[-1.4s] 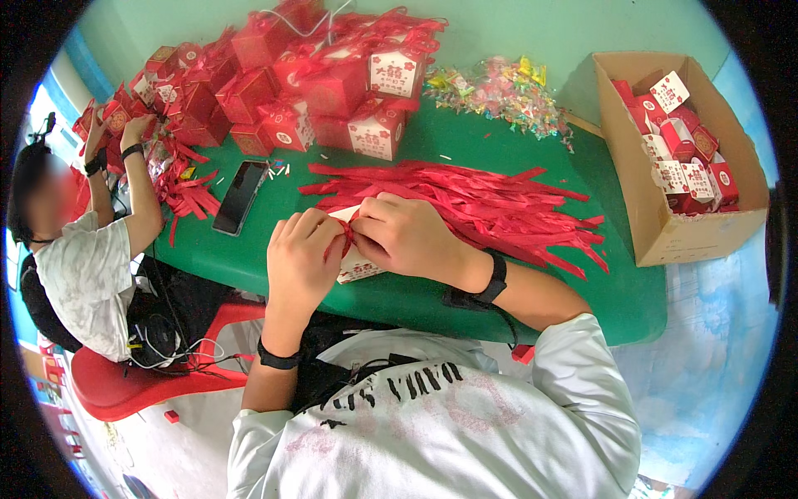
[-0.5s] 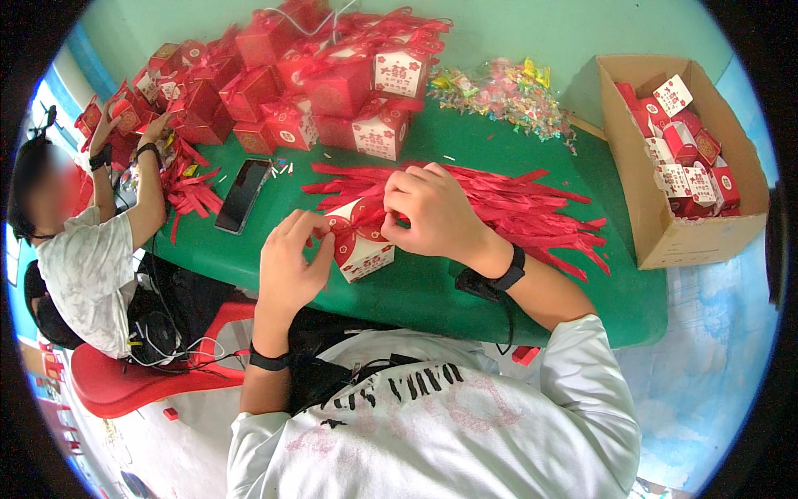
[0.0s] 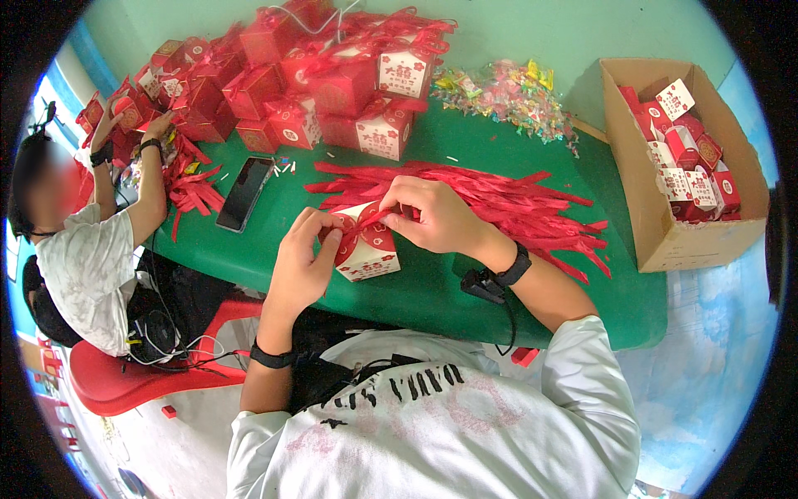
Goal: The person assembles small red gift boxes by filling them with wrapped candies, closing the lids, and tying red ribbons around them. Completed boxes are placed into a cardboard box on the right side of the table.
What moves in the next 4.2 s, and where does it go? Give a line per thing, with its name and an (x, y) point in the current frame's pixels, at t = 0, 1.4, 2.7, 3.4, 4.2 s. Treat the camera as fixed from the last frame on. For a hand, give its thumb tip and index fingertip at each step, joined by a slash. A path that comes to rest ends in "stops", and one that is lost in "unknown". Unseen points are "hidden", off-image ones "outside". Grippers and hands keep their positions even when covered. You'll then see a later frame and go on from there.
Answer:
red and white gift box: (364, 243) (366, 252) (373, 254) (375, 250) (390, 96)
red ribbon bow: (358, 227) (364, 238) (371, 242) (374, 240) (402, 68)
left hand: (334, 234)/(338, 226) (334, 247)/(330, 251) (339, 258)/(336, 256) (316, 248)/(317, 248) (308, 245)/(305, 249)
right hand: (386, 222)/(385, 210) (402, 232)/(407, 217) (392, 220)/(409, 213) (397, 257)/(385, 196) (409, 109)/(421, 61)

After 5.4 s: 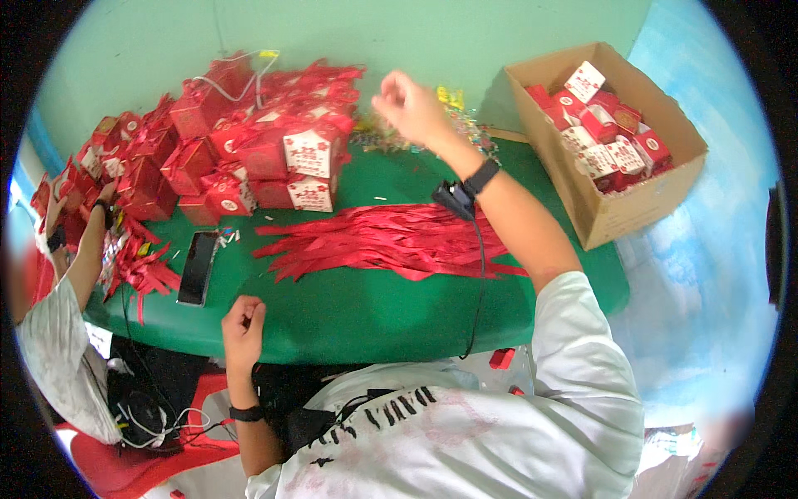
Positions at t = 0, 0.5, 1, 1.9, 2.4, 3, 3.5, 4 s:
red and white gift box: (598, 122) hidden hidden (332, 281) (317, 289) (325, 290) (315, 286) (315, 286)
left hand: (261, 305)/(259, 306) (273, 294)/(271, 296) (263, 300)/(262, 303) (285, 307)/(279, 292) (304, 304)/(293, 278) (301, 305)/(292, 267) (297, 303)/(301, 270) (327, 315)/(298, 269)
right hand: (377, 100)/(388, 94) (599, 101)/(604, 100) (596, 85)/(602, 86) (349, 291)/(337, 284) (350, 295)/(335, 278) (349, 307)/(335, 243) (336, 307)/(327, 248) (357, 239)/(361, 227)

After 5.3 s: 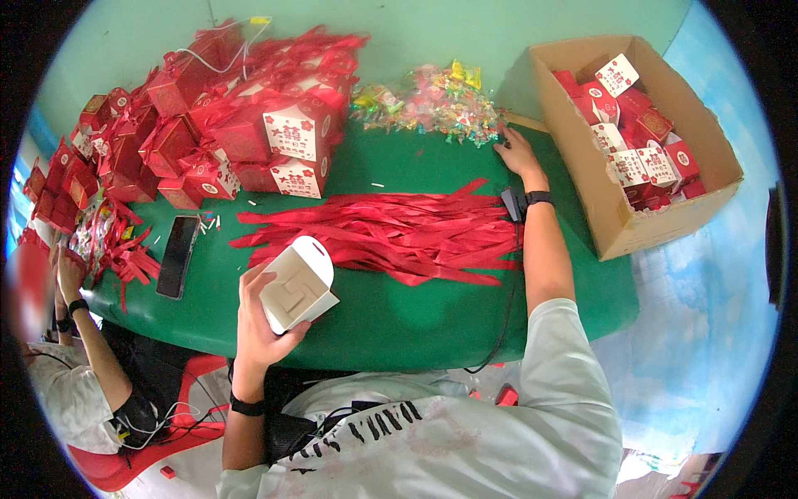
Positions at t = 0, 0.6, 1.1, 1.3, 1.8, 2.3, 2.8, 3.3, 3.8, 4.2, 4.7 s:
red and white gift box: (294, 287) (295, 288) (295, 288) (295, 287) (294, 288) (294, 288) (294, 288) (302, 286) (311, 293) (311, 296) (309, 290)
handful of wrapped candies: hidden hidden hidden hidden hidden (490, 137) (504, 118) (406, 131) (319, 277) (315, 290) (314, 295)
right hand: (495, 143)/(501, 124) (488, 137)/(495, 127) (472, 147)/(490, 123) (474, 144)/(490, 126) (479, 143)/(486, 131) (483, 142)/(483, 133) (502, 113)/(499, 106) (399, 128)/(385, 107) (315, 280)/(282, 264) (326, 299)/(289, 285) (333, 302)/(305, 290)

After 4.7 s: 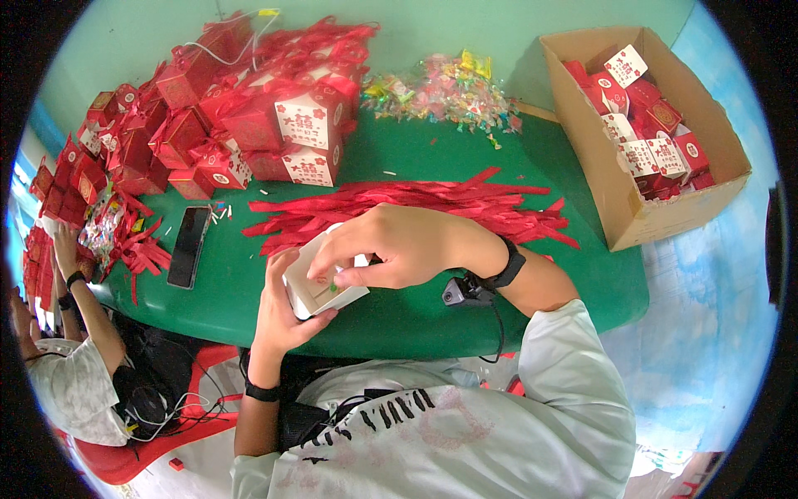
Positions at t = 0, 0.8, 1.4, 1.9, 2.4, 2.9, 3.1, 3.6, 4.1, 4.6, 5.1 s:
pink wrapped candies: hidden hidden hidden (504, 122) (517, 113) (323, 251) (326, 287) stops
green wrapped candy: hidden hidden hidden hidden hidden hidden hidden hidden (502, 116) (518, 89) (439, 49)
right hand: (347, 287)/(319, 275) (452, 97)/(441, 92) (506, 135)/(511, 122) (506, 133)/(504, 126) (528, 111)/(525, 106) (349, 241)/(313, 219) (347, 255)/(312, 232) (487, 102)/(484, 91) (493, 124)/(494, 102) (518, 95)/(529, 77) (471, 84)/(452, 46)

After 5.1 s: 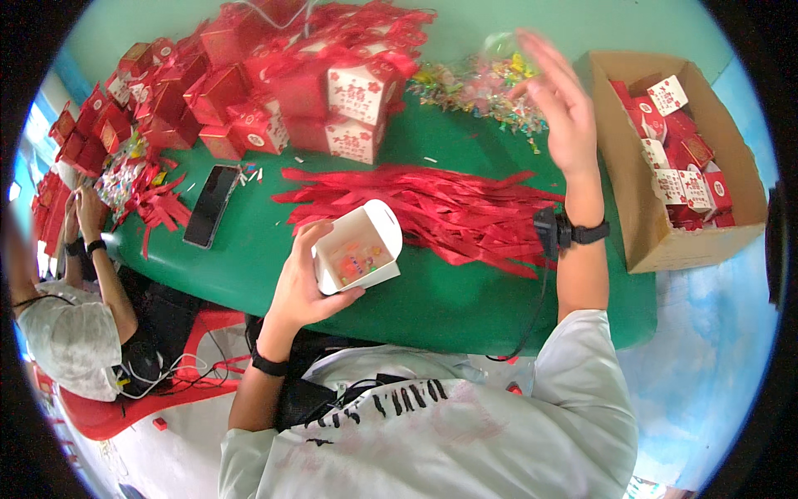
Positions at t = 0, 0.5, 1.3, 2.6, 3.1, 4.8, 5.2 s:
green wrapped candy: (501, 45) (363, 259) (358, 260) (363, 255) (363, 261) hidden hidden
pink and white wrapped candy: hidden hidden hidden hidden hidden (527, 107) (517, 35)
left hand: (357, 291)/(325, 224) (356, 292)/(325, 224) (352, 292)/(320, 225) (291, 256)/(284, 211) (363, 304)/(321, 240) (341, 283)/(320, 242) (336, 277)/(308, 223)
right hand: (528, 85)/(515, 45) (473, 145)/(452, 130) (525, 138)/(533, 138) (400, 224)/(387, 203) (412, 235)/(383, 222) (525, 111)/(524, 101) (542, 72)/(534, 50)

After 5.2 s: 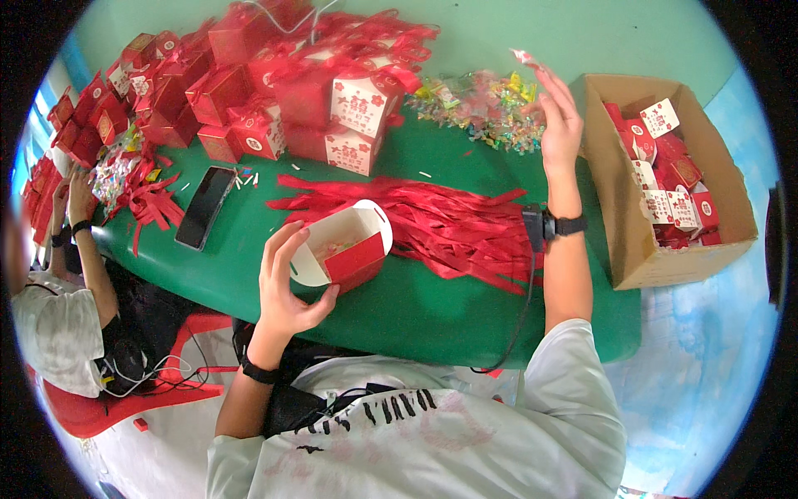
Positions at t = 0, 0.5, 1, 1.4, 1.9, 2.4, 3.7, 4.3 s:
red and white gift box: (343, 249) (342, 248) (341, 252) (338, 249) (334, 250) (335, 250) (326, 260) hidden
pink and white wrapped candy: (522, 57) (339, 247) hidden hidden hidden hidden hidden hidden
left hand: (330, 284)/(306, 229) (331, 284)/(301, 223) (335, 289)/(308, 237) (338, 283)/(273, 240) (330, 282)/(292, 234) (330, 283)/(301, 229) (331, 288)/(328, 253) unknown
right hand: (543, 96)/(537, 73) (403, 214)/(392, 208) (375, 253)/(355, 231) (364, 241)/(375, 203) (360, 259)/(366, 232) (362, 250)/(353, 211) (389, 200)/(395, 191) (378, 215)/(384, 207)

